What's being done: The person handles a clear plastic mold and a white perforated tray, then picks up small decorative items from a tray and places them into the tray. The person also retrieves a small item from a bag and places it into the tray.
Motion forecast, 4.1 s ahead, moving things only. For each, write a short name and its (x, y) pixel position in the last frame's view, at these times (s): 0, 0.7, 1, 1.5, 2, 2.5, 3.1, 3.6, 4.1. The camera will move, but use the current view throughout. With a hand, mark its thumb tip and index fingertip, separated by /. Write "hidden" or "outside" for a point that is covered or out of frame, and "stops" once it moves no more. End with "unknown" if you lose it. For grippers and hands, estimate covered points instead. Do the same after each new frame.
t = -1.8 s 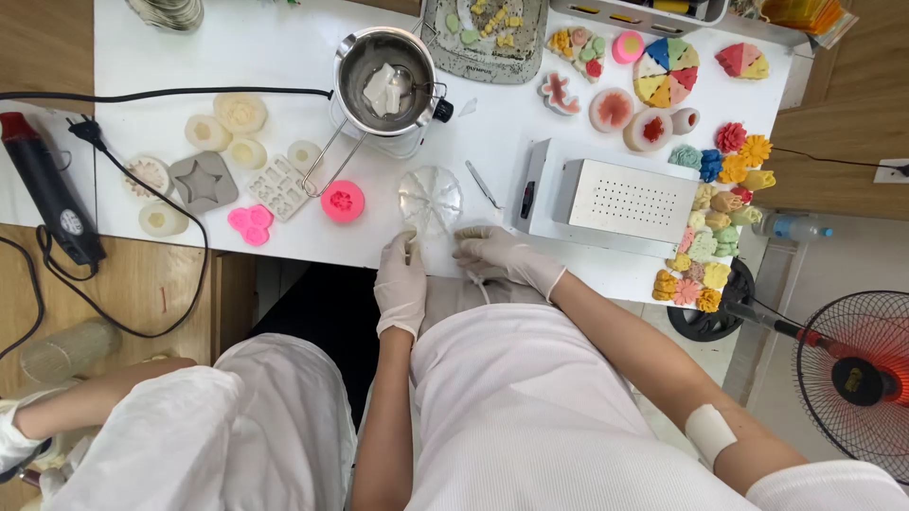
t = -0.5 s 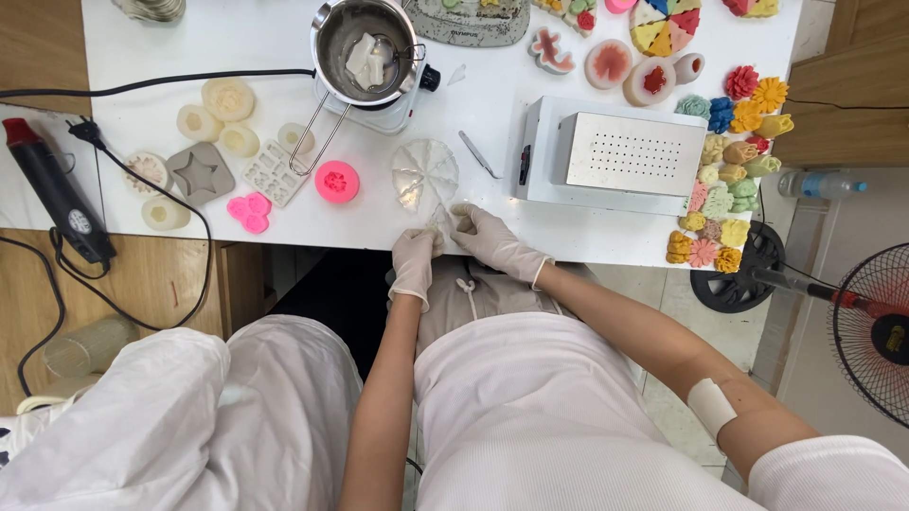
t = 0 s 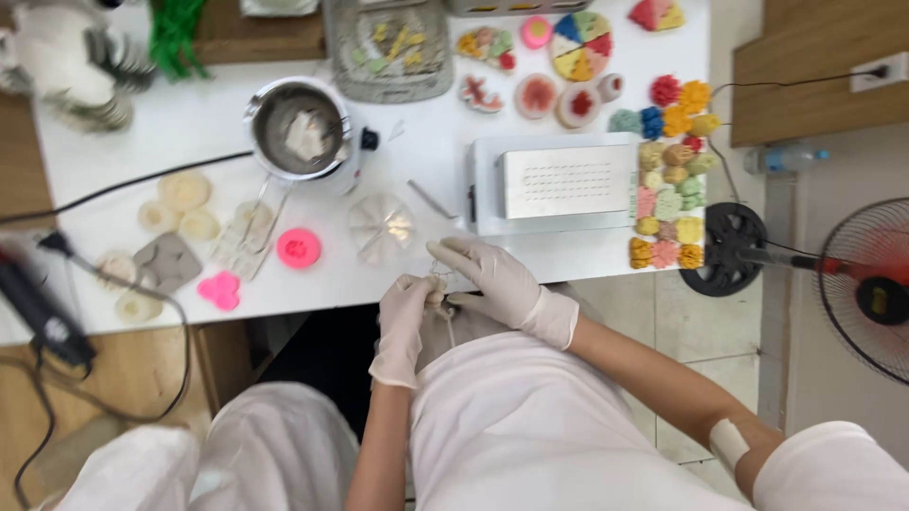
small clear tree-shaped mold: (445, 278) (542, 195) (533, 189) stops
small clear plastic scrap: (398, 129) (398, 129) (398, 129) (398, 129) (398, 129) (398, 129) (398, 129) (397, 118) (347, 196)
left hand: (430, 282)/(433, 288) (519, 232)/(522, 226) (467, 233)/(469, 233) (391, 278)/(316, 240) (386, 275)/(335, 204) (380, 273)/(341, 194) (381, 270)/(338, 197) (384, 269)/(326, 204) (330, 206)/(347, 192)
right hand: (455, 301)/(432, 245) (542, 216)/(543, 158) (540, 209)/(535, 148) (436, 278)/(416, 199) (405, 266)/(371, 176) (404, 259)/(361, 177) (431, 175)/(422, 158) (410, 134)/(406, 126) (366, 204)/(364, 185)

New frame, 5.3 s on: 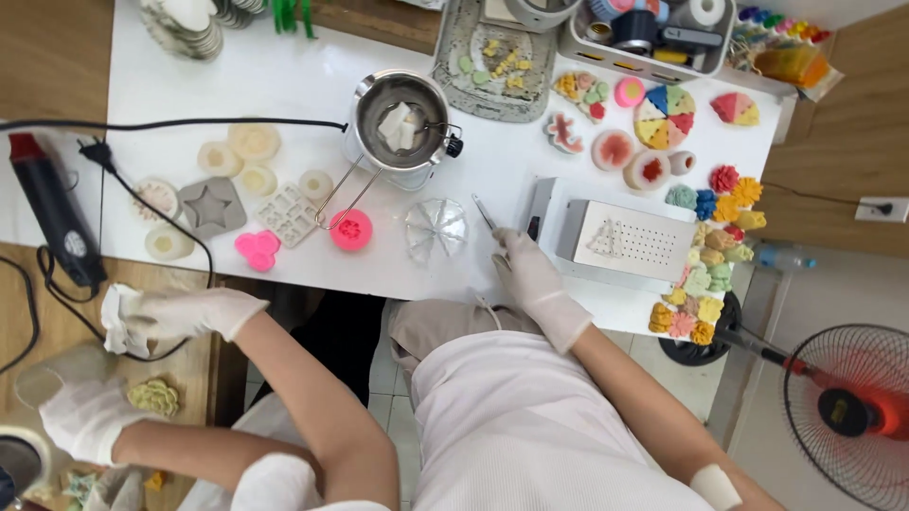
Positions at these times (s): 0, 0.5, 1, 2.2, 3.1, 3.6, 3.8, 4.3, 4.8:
clear round segmented mold: (435, 229) (435, 229) (435, 229) (429, 231) (451, 213) (480, 188) stops
metal tweezers: (486, 216) (483, 209) (556, 101) hidden hidden hidden hidden hidden hidden
left hand: (131, 306)/(121, 307) (329, 260)/(321, 235) (548, 255)/(551, 225) (440, 272)/(399, 195) (467, 254)/(428, 188) (505, 232)/(459, 164) (512, 227)/(462, 157) (519, 224)/(464, 158) (512, 224)/(461, 159)
right hand: (497, 258)/(498, 235) (509, 227)/(508, 219) (589, 110)/(583, 97) (464, 273)/(461, 185) (484, 248)/(485, 166) (514, 215)/(504, 146) (516, 208)/(509, 140) (518, 201)/(508, 137) (515, 192)/(508, 139)

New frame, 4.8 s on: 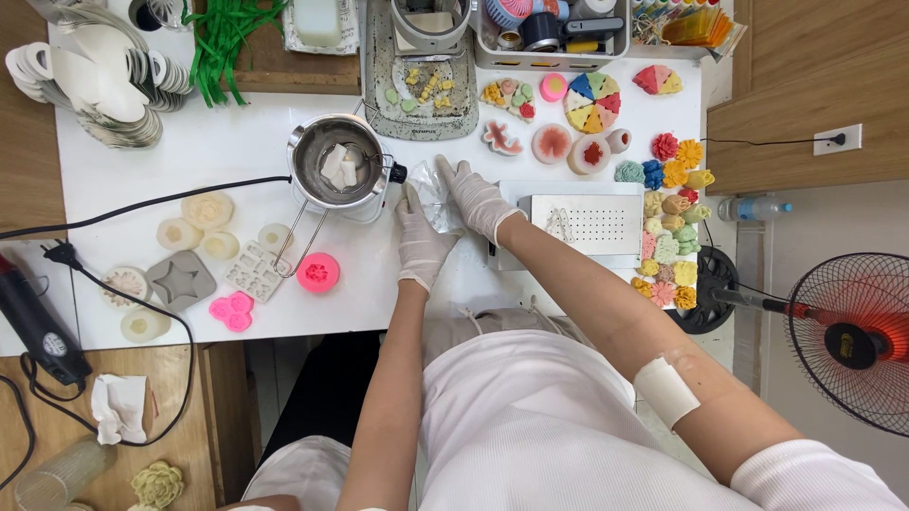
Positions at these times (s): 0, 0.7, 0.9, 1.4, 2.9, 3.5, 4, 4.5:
right hand: (463, 202)/(443, 154) (461, 214)/(415, 150) (459, 213)/(419, 154) (458, 215)/(412, 166) (458, 205)/(447, 149) (458, 209)/(447, 148) (457, 217)/(445, 147) (471, 212)/(456, 137)

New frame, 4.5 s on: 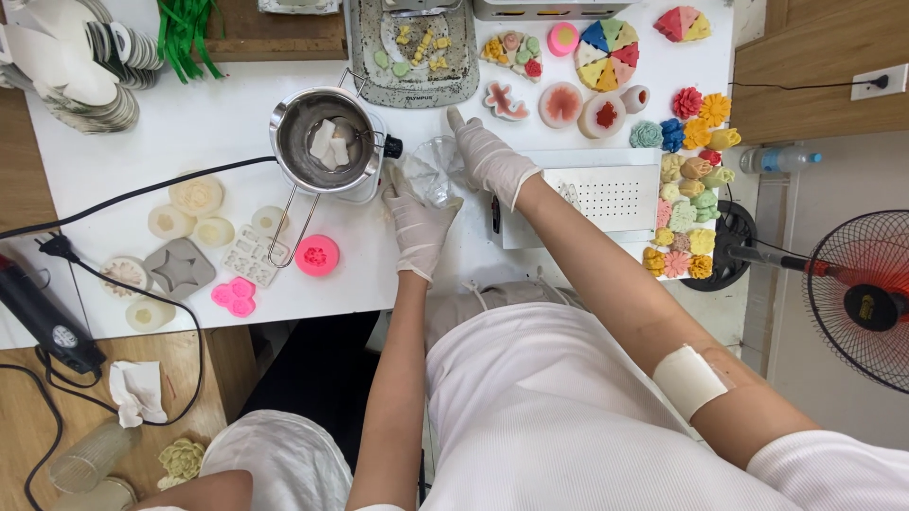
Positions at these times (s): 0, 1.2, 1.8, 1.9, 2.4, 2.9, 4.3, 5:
left hand: (461, 202)/(391, 163) (460, 198)/(390, 159) (453, 201)/(385, 178) (453, 203)/(388, 183) (451, 207)/(396, 184) (462, 205)/(387, 177) (453, 222)/(384, 180) (278, 225)/(224, 204)
right hand: (474, 187)/(456, 104) (463, 200)/(460, 121) (468, 182)/(460, 119) (467, 182)/(460, 118) (453, 176)/(459, 119) (600, 193)/(639, 95) (568, 270)/(573, 203) (324, 139)/(322, 115)

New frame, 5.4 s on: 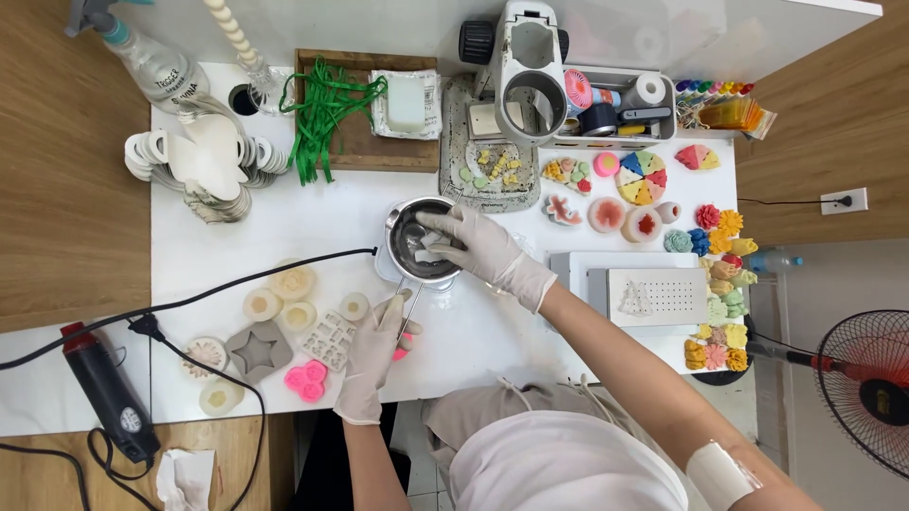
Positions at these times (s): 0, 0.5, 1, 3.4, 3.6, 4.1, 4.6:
steel melting pot with wire handle: (428, 238) (427, 239) (425, 242) (361, 246) stops
left hand: (400, 302)/(410, 297) (398, 297)/(422, 299) (398, 300)/(421, 301) (817, 228)/(843, 182) (652, 294)/(636, 264) (639, 240)/(621, 204) (633, 242)/(610, 210)
right hand: (432, 252)/(421, 222) (448, 250)/(442, 239) (449, 242)/(450, 233) (755, 135)/(750, 133) (737, 120)/(729, 106) (725, 111)/(722, 98) (723, 103)/(723, 98)

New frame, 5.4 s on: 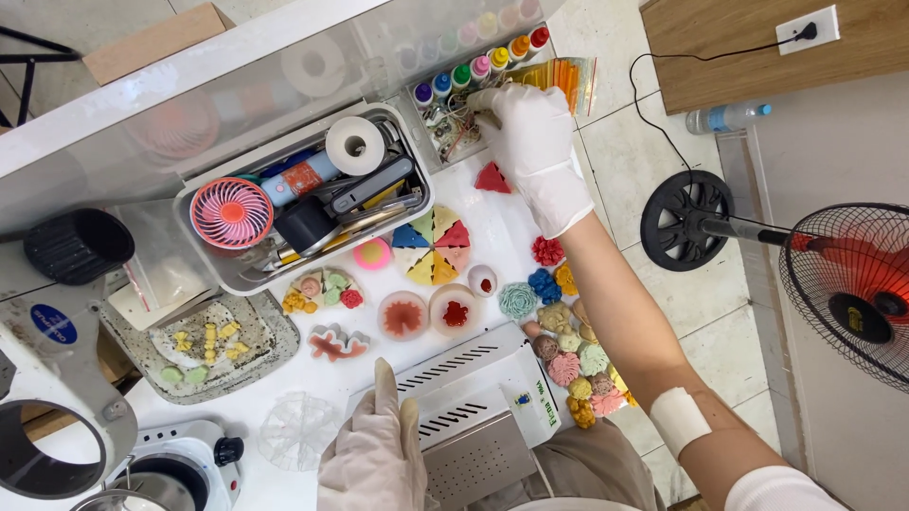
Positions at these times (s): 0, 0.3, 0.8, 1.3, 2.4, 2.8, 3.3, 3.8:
left hand: (411, 412)/(376, 361) (414, 412)/(381, 358) (377, 285)/(360, 239) (353, 259)/(381, 217) (361, 245)/(380, 221) stops
right hand: (476, 122)/(471, 104) (460, 139)/(455, 128) (534, 130)/(532, 123) (490, 179)/(463, 149) (470, 179)/(453, 140) (511, 134)/(505, 121) (480, 126)/(486, 91) (483, 143)/(488, 131)

